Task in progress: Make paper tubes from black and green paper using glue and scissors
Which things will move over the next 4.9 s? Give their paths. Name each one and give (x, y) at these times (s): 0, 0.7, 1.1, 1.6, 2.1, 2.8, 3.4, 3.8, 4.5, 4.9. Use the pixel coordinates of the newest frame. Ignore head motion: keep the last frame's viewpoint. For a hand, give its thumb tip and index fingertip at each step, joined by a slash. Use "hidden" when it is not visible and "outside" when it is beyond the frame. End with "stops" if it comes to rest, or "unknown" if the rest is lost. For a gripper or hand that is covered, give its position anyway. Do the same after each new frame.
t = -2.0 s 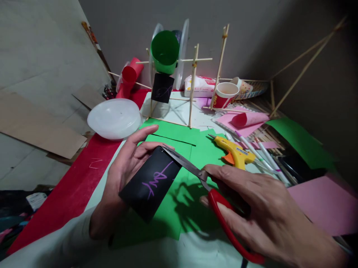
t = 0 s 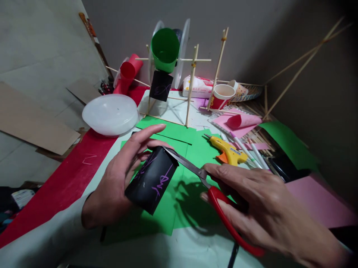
black paper tube with purple writing: (152, 179) (155, 182) (161, 197) (167, 193) (171, 189) (164, 190) (167, 187) (154, 178) (148, 180) (146, 179)
red-handled scissors: (213, 187) (238, 166) (211, 170) (214, 163) (213, 165) (214, 161) (215, 165) (217, 165) (209, 184) (208, 183)
left hand: (165, 167)/(163, 127) (167, 176)/(166, 136) (177, 175)/(183, 163) (182, 172)/(185, 170) (179, 180)/(184, 157) (178, 176)/(178, 172) unknown
right hand: (215, 192)/(202, 176) (213, 166)/(213, 158) (192, 192)/(200, 158) (196, 196)/(203, 152) (197, 181)/(201, 155) (194, 204)/(199, 152) (199, 186)/(198, 155) (196, 183)/(201, 158) (196, 190)/(201, 177) (198, 190)/(199, 172)

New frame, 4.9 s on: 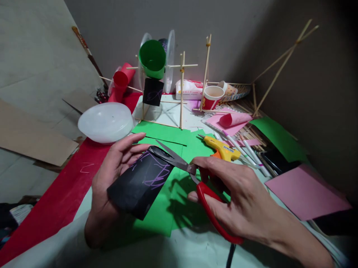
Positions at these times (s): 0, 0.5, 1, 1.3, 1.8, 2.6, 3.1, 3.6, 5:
black paper tube with purple writing: (140, 182) (145, 185) (145, 183) (145, 183) (148, 181) (150, 182) (162, 185) (166, 190) (171, 180)
red-handled scissors: (200, 182) (200, 183) (200, 184) (200, 184) (200, 184) (212, 159) (206, 163) (202, 163) (207, 159)
left hand: (139, 155)/(140, 136) (143, 157)/(144, 137) (143, 154)/(144, 137) (149, 157)/(146, 137) (149, 161)/(146, 136) (158, 166)/(161, 144) (170, 170)/(173, 159) (176, 182)/(178, 166) (162, 177)/(169, 157)
right hand: (191, 189)/(190, 172) (195, 187)/(194, 179) (195, 188)/(197, 188) (193, 189)/(194, 184) (198, 189)/(202, 194) (195, 171)/(198, 158) (187, 180)/(193, 157) (187, 174)/(188, 155) (198, 174)/(192, 152)

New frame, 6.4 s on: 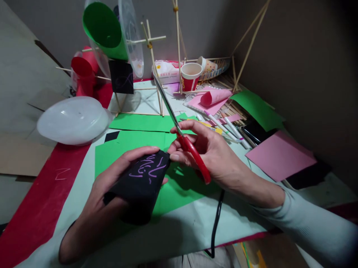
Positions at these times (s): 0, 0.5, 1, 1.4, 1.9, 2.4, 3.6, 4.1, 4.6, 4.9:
black paper tube with purple writing: hidden (127, 171) (123, 151) (132, 153) hidden hidden (115, 172) (116, 157) (124, 150) (147, 122)
red-handled scissors: (183, 140) (190, 135) (187, 136) (175, 145) (178, 142) (178, 144) (178, 154) (172, 162) (180, 195) (180, 195)
right hand: (164, 165)/(175, 133) (169, 150)/(182, 129) (166, 149)/(180, 132) (155, 170)/(171, 139) (161, 165)/(172, 136) (162, 163)/(170, 139) (171, 161)/(173, 153) (172, 168)/(171, 153) (134, 171)/(121, 128) (138, 146)/(141, 123)

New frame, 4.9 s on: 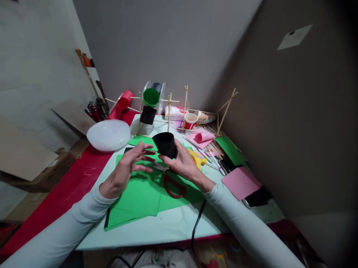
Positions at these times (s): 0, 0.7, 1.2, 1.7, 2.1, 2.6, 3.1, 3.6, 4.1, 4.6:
black paper tube with purple writing: (165, 145) (168, 153) (164, 157) (171, 150) (170, 151) (168, 152) (164, 148) (158, 127) stops
left hand: (149, 142)/(155, 146) (188, 160)/(175, 144) (182, 164)/(172, 141) (174, 157)/(169, 127) (165, 149)/(170, 148) (167, 150)/(168, 153) (159, 143)/(160, 146) (158, 128)/(158, 122) stops
right hand: (158, 157)/(160, 145) (158, 169)/(158, 161) (157, 174)/(155, 150) (159, 166)/(161, 151) (157, 169)/(158, 151) (156, 171)/(158, 155) (156, 167)/(158, 141) (182, 167)/(177, 159) (175, 182)/(166, 178) (173, 191)/(168, 195)

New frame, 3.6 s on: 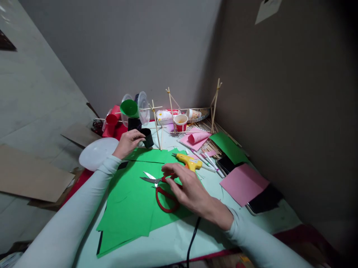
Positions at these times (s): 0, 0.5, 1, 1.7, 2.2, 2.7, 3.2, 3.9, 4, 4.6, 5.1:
black paper tube with purple writing: (147, 138) (150, 139) (148, 137) (148, 138) (148, 138) (148, 138) (148, 138) (148, 138) (147, 139) (154, 133) (151, 159)
red-handled scissors: (162, 185) (162, 185) (162, 185) (162, 185) (160, 196) (187, 166) (161, 160) (156, 168) stops
green paper strip: (145, 156) (145, 156) (145, 156) (145, 156) (145, 156) (134, 162) (114, 171) (115, 173) (117, 172) (117, 173) (131, 186)
left hand: (146, 138)/(146, 132) (151, 138)/(150, 132) (151, 138)/(150, 133) (147, 162)/(149, 156) (146, 162)/(149, 155) unknown
right hand: (167, 180)/(161, 172) (161, 198)/(152, 195) (162, 208)/(157, 213) (164, 194)/(162, 194) (171, 196)/(164, 198) (189, 157)/(187, 154) (174, 160)/(162, 160) (150, 144)/(148, 140) (144, 141)/(144, 134) (149, 135)/(151, 134) (148, 166)/(151, 164)

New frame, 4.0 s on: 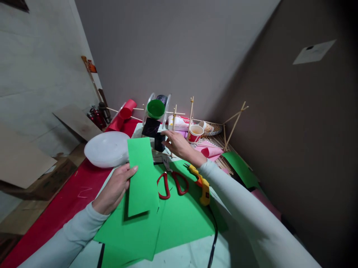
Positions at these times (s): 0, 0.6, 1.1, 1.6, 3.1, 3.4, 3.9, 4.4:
black paper tube with purple writing: (159, 142) (172, 138) (170, 166) (163, 180) (163, 181) (161, 183) (153, 168) (153, 167)
green paper strip: (140, 177) (142, 178) (165, 200) (168, 204) (159, 208) (163, 210) (162, 211) (169, 191)
left hand: (145, 168)/(145, 165) (145, 171)/(146, 164) (162, 191)/(160, 173) (163, 201)/(160, 188) (149, 193)/(149, 166) (148, 194)/(154, 172) (145, 183)/(148, 165) (147, 178)/(150, 163)
right hand: (160, 145)/(160, 137) (173, 141)/(174, 139) (178, 178)/(180, 176) (176, 185)/(177, 186) (170, 193)/(171, 196) (170, 193)/(171, 194) (162, 205)/(168, 164) (180, 191)/(172, 181)

